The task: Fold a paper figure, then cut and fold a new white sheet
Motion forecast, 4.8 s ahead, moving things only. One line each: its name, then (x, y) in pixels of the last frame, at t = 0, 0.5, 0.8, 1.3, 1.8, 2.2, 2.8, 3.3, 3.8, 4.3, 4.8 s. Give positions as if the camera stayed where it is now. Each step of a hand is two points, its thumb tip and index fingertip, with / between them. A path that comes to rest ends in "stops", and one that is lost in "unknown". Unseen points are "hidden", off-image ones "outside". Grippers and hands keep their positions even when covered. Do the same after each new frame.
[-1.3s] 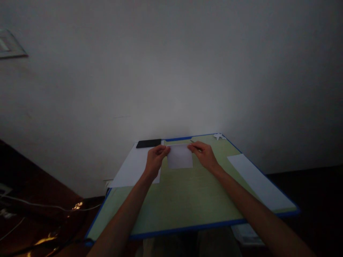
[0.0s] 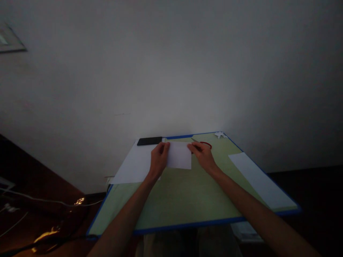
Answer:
small folded white paper: (179, 155) (177, 154) (177, 152) (187, 164) (186, 165) (187, 170) (182, 168) (182, 165) (183, 172) (188, 167) (193, 153)
left hand: (169, 143)/(169, 150) (166, 144)/(165, 151) (164, 142)/(164, 151) (180, 153)/(178, 157) (181, 154)/(180, 158) (183, 156)/(182, 160) (177, 154)/(174, 157) (177, 152)/(174, 155) (179, 157)/(180, 157) (175, 158)/(175, 159) (169, 146)/(169, 148)
right hand: (188, 145)/(188, 151) (183, 150)/(183, 149) (182, 154)/(182, 151) (189, 148)/(187, 142) (186, 153)/(185, 152) (185, 156)/(184, 158) (196, 153)/(195, 155) (186, 150)/(185, 151) (182, 157)/(181, 156) (187, 152)/(186, 153) (197, 142)/(197, 143)

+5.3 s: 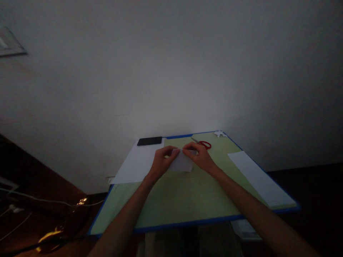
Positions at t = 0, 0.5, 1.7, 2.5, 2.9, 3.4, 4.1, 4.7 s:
small folded white paper: (181, 161) (182, 158) (177, 150) (182, 146) (179, 146) (182, 151) (180, 157) (183, 159)
left hand: (179, 151)/(178, 153) (180, 154)/(181, 155) (170, 146)/(165, 143) (180, 151)/(174, 144) (162, 141)/(169, 145) (168, 142)/(174, 146) (180, 154)/(178, 149) (181, 153)/(181, 152)
right hand: (184, 151)/(183, 151) (186, 153)/(186, 154) (184, 149)/(185, 150) (188, 142)/(187, 140) (185, 152)/(189, 142) (184, 154)/(188, 139) (186, 146)/(186, 148) (187, 149)/(186, 144)

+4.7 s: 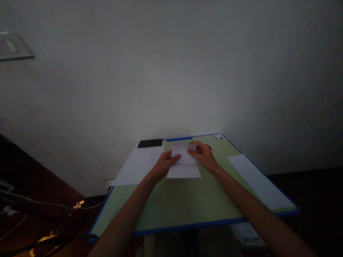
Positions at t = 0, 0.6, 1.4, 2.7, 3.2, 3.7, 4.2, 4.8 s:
small folded white paper: (184, 161) (186, 166) (184, 164) (186, 166) (186, 165) (186, 166) stops
left hand: (182, 155)/(182, 154) (176, 149)/(179, 151) (182, 155)/(179, 151) (181, 155)/(178, 150) (181, 154)/(179, 151) (181, 154)/(179, 151) (181, 154)/(179, 151) (183, 156)/(181, 151)

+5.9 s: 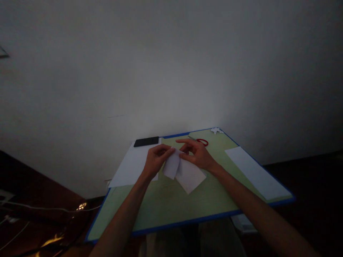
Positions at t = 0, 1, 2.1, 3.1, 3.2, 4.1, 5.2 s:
small folded white paper: (185, 171) (185, 167) (176, 158) (180, 165) (180, 165) (180, 178) (181, 170)
left hand: (175, 150)/(172, 151) (178, 157)/(175, 156) (169, 147)/(166, 142) (178, 152)/(176, 151) (178, 152)/(176, 150) (181, 160)/(181, 161) (179, 154)/(177, 155)
right hand: (179, 156)/(175, 142) (182, 151)/(181, 140) (185, 150)/(183, 137) (181, 149)/(180, 142) (181, 149)/(180, 142) (188, 157)/(188, 155) (181, 144)/(183, 146)

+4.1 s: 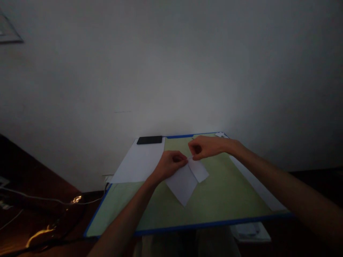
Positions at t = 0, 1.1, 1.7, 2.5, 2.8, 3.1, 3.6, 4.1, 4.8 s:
small folded white paper: (185, 179) (187, 171) (186, 168) (188, 161) (189, 164) (188, 165) (193, 170) (193, 173) (192, 177)
left hand: (187, 161)/(186, 161) (186, 155)/(183, 155) (183, 152)/(180, 152) (181, 150)/(177, 150) (185, 153)/(182, 150) (188, 155)/(185, 152) (193, 160)/(189, 156) (192, 160)/(189, 158) (192, 162)/(190, 159)
right hand: (194, 158)/(195, 156) (189, 145)/(190, 147) (189, 154)/(187, 152) (193, 154)/(190, 145) (192, 156)/(189, 145) (190, 156)/(187, 147) (189, 150)/(188, 150) (185, 149)/(187, 152) (181, 149)/(189, 153)

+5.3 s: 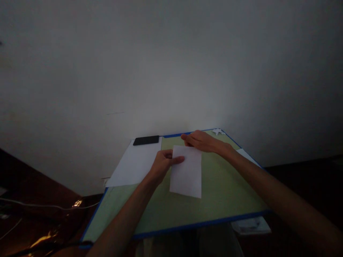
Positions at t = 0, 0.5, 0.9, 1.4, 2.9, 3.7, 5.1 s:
small folded white paper: (186, 171) (187, 171) (183, 169) (181, 163) (190, 161) (179, 149) (177, 147)
left hand: (186, 159)/(183, 156) (184, 156)/(184, 156) (177, 146)/(175, 155) (170, 143)/(171, 151) (179, 156)/(182, 147) (173, 147)/(167, 143) (169, 150)/(173, 146)
right hand: (180, 139)/(190, 149) (180, 146)/(190, 151) (182, 145)/(192, 150) (184, 155)/(183, 150) (184, 145)/(182, 145) (187, 146)/(186, 142) (185, 149)/(184, 141)

